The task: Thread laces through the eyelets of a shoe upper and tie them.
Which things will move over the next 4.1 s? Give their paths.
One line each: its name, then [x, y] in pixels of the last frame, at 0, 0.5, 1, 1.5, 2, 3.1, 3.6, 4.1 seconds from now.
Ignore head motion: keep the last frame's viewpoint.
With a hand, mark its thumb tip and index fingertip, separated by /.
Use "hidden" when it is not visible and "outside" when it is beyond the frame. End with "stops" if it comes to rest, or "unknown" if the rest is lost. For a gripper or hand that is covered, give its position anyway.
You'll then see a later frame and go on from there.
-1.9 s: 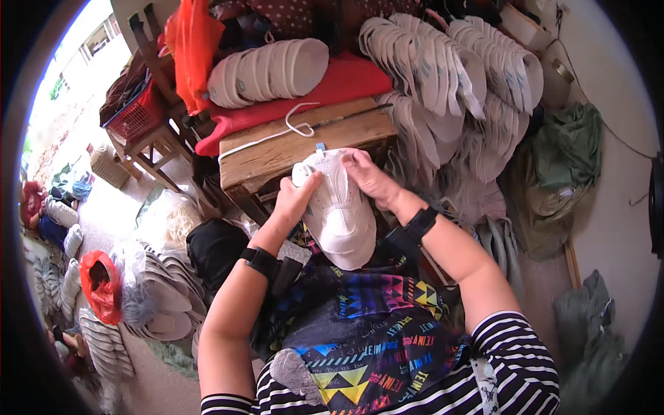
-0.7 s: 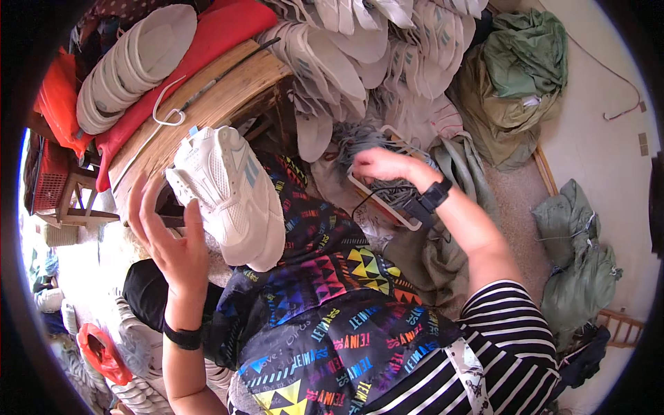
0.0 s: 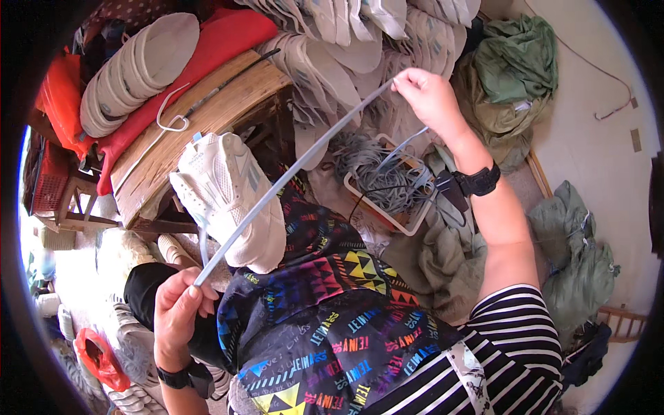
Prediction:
light blue shoelace: [290, 172] [274, 288] [292, 295] [295, 300] [305, 290] [309, 285] stops
left hand: [193, 283]/[211, 294] [248, 408]/[253, 406] outside outside outside outside/[334, 413] outside/[336, 410] outside/[333, 407]
right hand: [395, 79]/[393, 85] [325, 183]/[327, 181] [311, 202]/[313, 199] [316, 203]/[316, 199] [332, 201]/[331, 199] [332, 186]/[333, 184] stops

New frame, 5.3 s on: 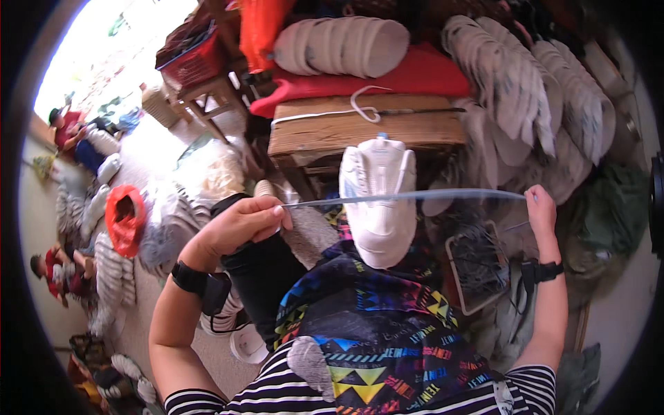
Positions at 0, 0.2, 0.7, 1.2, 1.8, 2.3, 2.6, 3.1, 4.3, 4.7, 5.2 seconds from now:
light blue shoelace: [415, 194] [446, 219] [398, 205] [390, 206] [418, 202] [417, 198] [405, 198] [398, 200] [387, 206] stops
left hand: [283, 212]/[288, 230] [333, 224]/[334, 229] [394, 216]/[386, 219] [387, 220]/[386, 218] [384, 226]/[380, 201] [384, 226]/[382, 198] [385, 224]/[381, 199] [364, 201]/[373, 190] [144, 241]/[144, 239] [295, 181]/[302, 175] [369, 209]/[366, 215]
right hand: [529, 193]/[530, 196] [554, 202]/[556, 205] [411, 204]/[402, 202] [394, 213]/[389, 204] [401, 203]/[408, 202] [399, 201]/[408, 201] [390, 198]/[398, 197] [399, 199]/[401, 198] [532, 307]/[531, 312] [496, 253]/[494, 251] [410, 207]/[409, 210]

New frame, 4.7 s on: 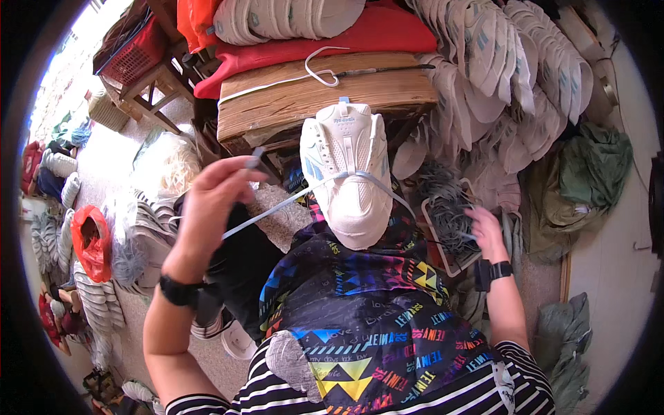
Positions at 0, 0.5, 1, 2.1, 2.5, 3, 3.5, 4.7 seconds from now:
light blue shoelace: [351, 173] [353, 174] [353, 175] [346, 177] [345, 176] [347, 176] [347, 176] [215, 210]
left hand: [243, 168]/[251, 159] [332, 184]/[330, 191] [330, 180]/[332, 192] [322, 189]/[329, 172] [324, 189]/[326, 172] [325, 188]/[325, 172] [323, 177]/[316, 173] [341, 138]/[338, 142]
right hand: [475, 211]/[473, 207] [379, 176]/[377, 179] [374, 177]/[378, 187] [380, 180]/[365, 160] [376, 179]/[366, 160] stops

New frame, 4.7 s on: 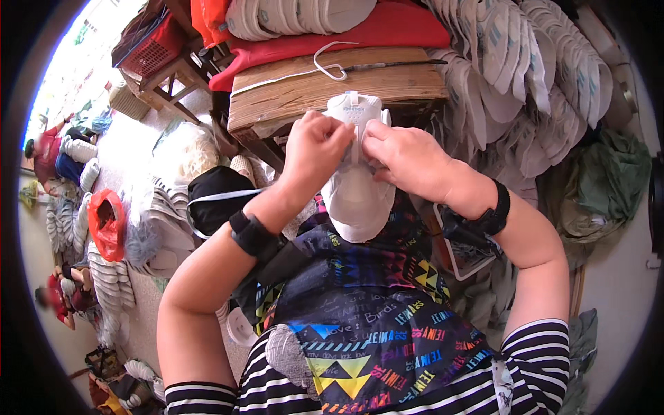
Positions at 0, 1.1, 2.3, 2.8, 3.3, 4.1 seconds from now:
light blue shoelace: [223, 196] [238, 196] [458, 85] [327, 156] [348, 170] [351, 165]
left hand: [348, 132]/[346, 136] [354, 149]/[353, 144] [363, 152]/[386, 152] [235, 75]/[272, 119] [337, 195]/[329, 192] [320, 176]/[319, 174]
right hand: [381, 175]/[375, 153] [367, 138]/[372, 142] unknown

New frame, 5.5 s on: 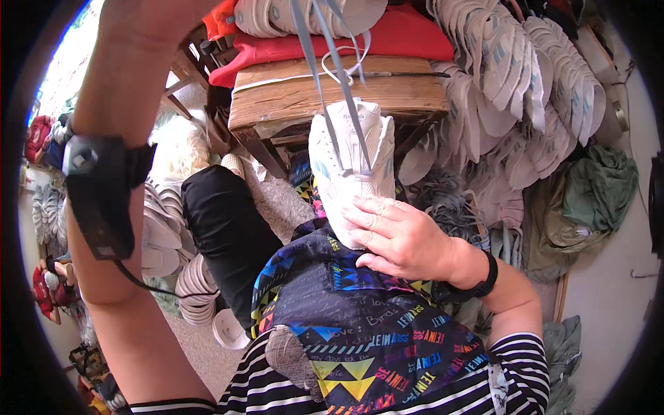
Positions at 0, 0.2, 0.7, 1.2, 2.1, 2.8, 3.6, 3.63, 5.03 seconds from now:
light blue shoelace: [355, 145] [362, 141] [331, 131] [364, 167] [369, 171] [361, 171] stops
right hand: [364, 261]/[353, 232] [362, 241]/[355, 216] [379, 143]/[366, 160] [477, 102]/[468, 118] [591, 180]/[588, 175] [395, 172]/[394, 173] [387, 172]/[394, 177] [387, 170]/[395, 174] [372, 157]/[379, 158]

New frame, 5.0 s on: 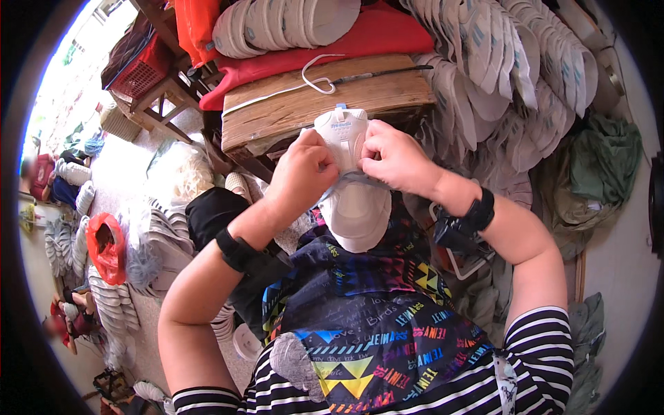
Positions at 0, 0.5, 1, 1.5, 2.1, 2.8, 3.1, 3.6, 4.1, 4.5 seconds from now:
light blue shoelace: [353, 177] [355, 178] [352, 163] [462, 139] [343, 175] [344, 174] [348, 172] [347, 169] [342, 168] [338, 170]
left hand: [340, 169]/[331, 169] [339, 154]/[341, 150] [340, 143]/[340, 124] [413, 249]/[388, 269] [315, 78]/[334, 136] [332, 82]/[351, 130] [328, 81]/[349, 130] [322, 185]/[319, 174] [317, 179]/[310, 177] [303, 131]/[299, 159]
right hand: [359, 161]/[367, 161] [363, 150]/[363, 155] [363, 112]/[353, 110] unknown

